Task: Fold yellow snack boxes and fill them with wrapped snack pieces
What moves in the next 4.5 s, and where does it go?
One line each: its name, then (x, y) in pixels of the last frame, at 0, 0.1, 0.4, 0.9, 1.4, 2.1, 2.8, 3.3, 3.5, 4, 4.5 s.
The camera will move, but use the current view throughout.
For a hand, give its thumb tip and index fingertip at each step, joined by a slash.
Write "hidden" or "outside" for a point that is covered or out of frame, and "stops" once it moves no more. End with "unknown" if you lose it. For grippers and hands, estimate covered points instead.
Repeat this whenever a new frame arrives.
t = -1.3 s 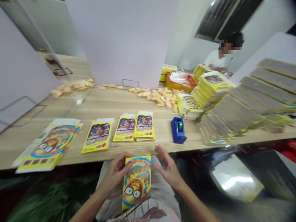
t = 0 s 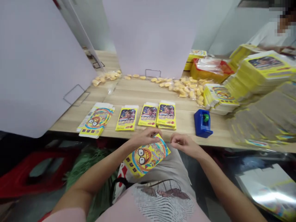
yellow snack box: (147, 156) (146, 158) (143, 162) (141, 145) (146, 116) (147, 113) stops
yellow snack box: (97, 120) (97, 120) (97, 120) (97, 120) (99, 120) (144, 144) (158, 162) (159, 163) (161, 163) stops
left hand: (161, 140)/(162, 139) (162, 142)/(162, 140) (157, 146)/(158, 143) (122, 128)/(128, 117) (106, 123)/(94, 116) (144, 143)/(133, 127) (154, 146)/(153, 139) (156, 144)/(158, 144) (157, 144)/(157, 147) (158, 144)/(156, 148) (159, 147)/(159, 144)
right hand: (172, 144)/(176, 148) (166, 146)/(171, 149) (158, 151)/(160, 144) (158, 143)/(156, 139) (149, 127)/(146, 125) (149, 140)/(151, 138) (171, 147)/(169, 140) (169, 146)/(170, 145) (172, 145)/(172, 147) (173, 145)/(174, 149) (177, 149)/(176, 142)

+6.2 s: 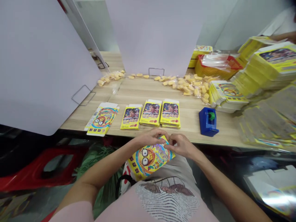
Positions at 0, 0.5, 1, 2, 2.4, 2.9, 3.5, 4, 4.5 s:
yellow snack box: (151, 158) (151, 159) (122, 121) (130, 115) stops
yellow snack box: (102, 119) (102, 119) (119, 127) (155, 144) (165, 158) (162, 161) (163, 160) (161, 155) (156, 149)
left hand: (167, 143)/(168, 143) (160, 147)/(163, 146) unknown
right hand: (165, 146)/(171, 148) (166, 146)/(168, 151) (128, 129)/(125, 123) (160, 140)/(162, 132) (177, 150)/(173, 144) (175, 148)/(172, 147) (174, 147)/(174, 148) (214, 127)/(215, 126) unknown

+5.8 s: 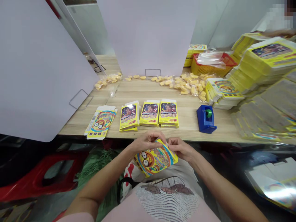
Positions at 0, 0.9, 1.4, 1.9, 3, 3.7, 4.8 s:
yellow snack box: (156, 158) (147, 154) (168, 146) (147, 113) (147, 110) stops
yellow snack box: (101, 121) (101, 121) (101, 121) (101, 123) (165, 156) (165, 160) (167, 154)
left hand: (163, 146)/(166, 145) (145, 156)/(145, 148) (104, 140)/(109, 139) (110, 126)/(95, 119) (160, 150)/(159, 138) (163, 146)/(164, 144) (162, 138)/(160, 135)
right hand: (167, 147)/(170, 148) (151, 167)/(147, 150) (171, 153)/(161, 138) (162, 121)/(153, 113) (175, 149)/(173, 137) (177, 146)/(174, 147) (211, 124)/(211, 123)

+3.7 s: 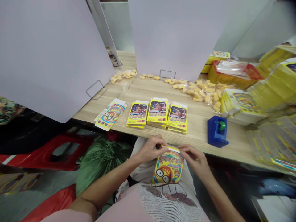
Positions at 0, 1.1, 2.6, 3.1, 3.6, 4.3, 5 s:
yellow snack box: (168, 165) (170, 159) (157, 158) (161, 157) (184, 111) (176, 116) (177, 113)
yellow snack box: (111, 114) (111, 114) (111, 114) (111, 114) (113, 113) (111, 113) (158, 137)
left hand: (168, 150)/(169, 148) (168, 142)/(167, 138) (177, 145)/(179, 144) (174, 151)/(178, 148) (119, 119)/(109, 108) (114, 114)/(107, 105) (155, 153)/(146, 129)
right hand: (182, 153)/(180, 153) (224, 138)/(224, 137) (173, 149)/(177, 146) (179, 159)/(180, 162) (191, 129)/(192, 120) (181, 138)/(181, 129) (157, 153)/(158, 145)

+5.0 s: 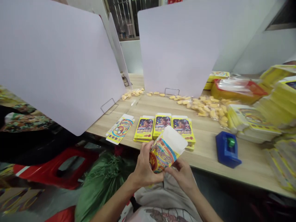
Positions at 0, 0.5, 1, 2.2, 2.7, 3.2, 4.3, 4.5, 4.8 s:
yellow snack box: (166, 151) (176, 178) (178, 184) (177, 182) (175, 169) (166, 169) (169, 179) (159, 176) (146, 129)
left hand: (162, 168)/(154, 142) (173, 170)/(172, 152) (175, 164)/(175, 155) (176, 163)/(175, 160) (174, 151)/(174, 148) (180, 152)/(180, 151) (180, 172)/(180, 169) (170, 171)/(173, 163) (126, 124)/(124, 120)
right hand: (165, 168)/(165, 159) (187, 177)/(192, 157) (194, 171)/(193, 160) (216, 164)/(217, 158) (237, 152)/(234, 154) (230, 163)/(229, 167) (183, 172)/(183, 176) (175, 177)/(176, 178) (163, 146)/(163, 137)

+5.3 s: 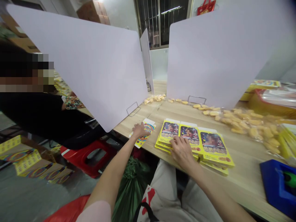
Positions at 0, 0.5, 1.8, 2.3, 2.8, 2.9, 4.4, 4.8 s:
yellow snack box: (144, 131) (140, 147) (202, 203) (209, 218) (209, 217) (210, 219) (208, 194) (203, 191)
left hand: (150, 135)/(144, 125) (140, 137)/(135, 130) (197, 195)/(192, 168) (202, 187)/(200, 179) (207, 197)/(206, 195) (207, 195)/(205, 196) (207, 172)/(206, 168) (212, 171)/(213, 170)
right hand: (172, 147)/(171, 144) (159, 151)/(156, 145) (215, 204)/(222, 179) (229, 206)/(229, 191) (232, 213)/(228, 208) (232, 213)/(227, 208) outside outside/(291, 212)

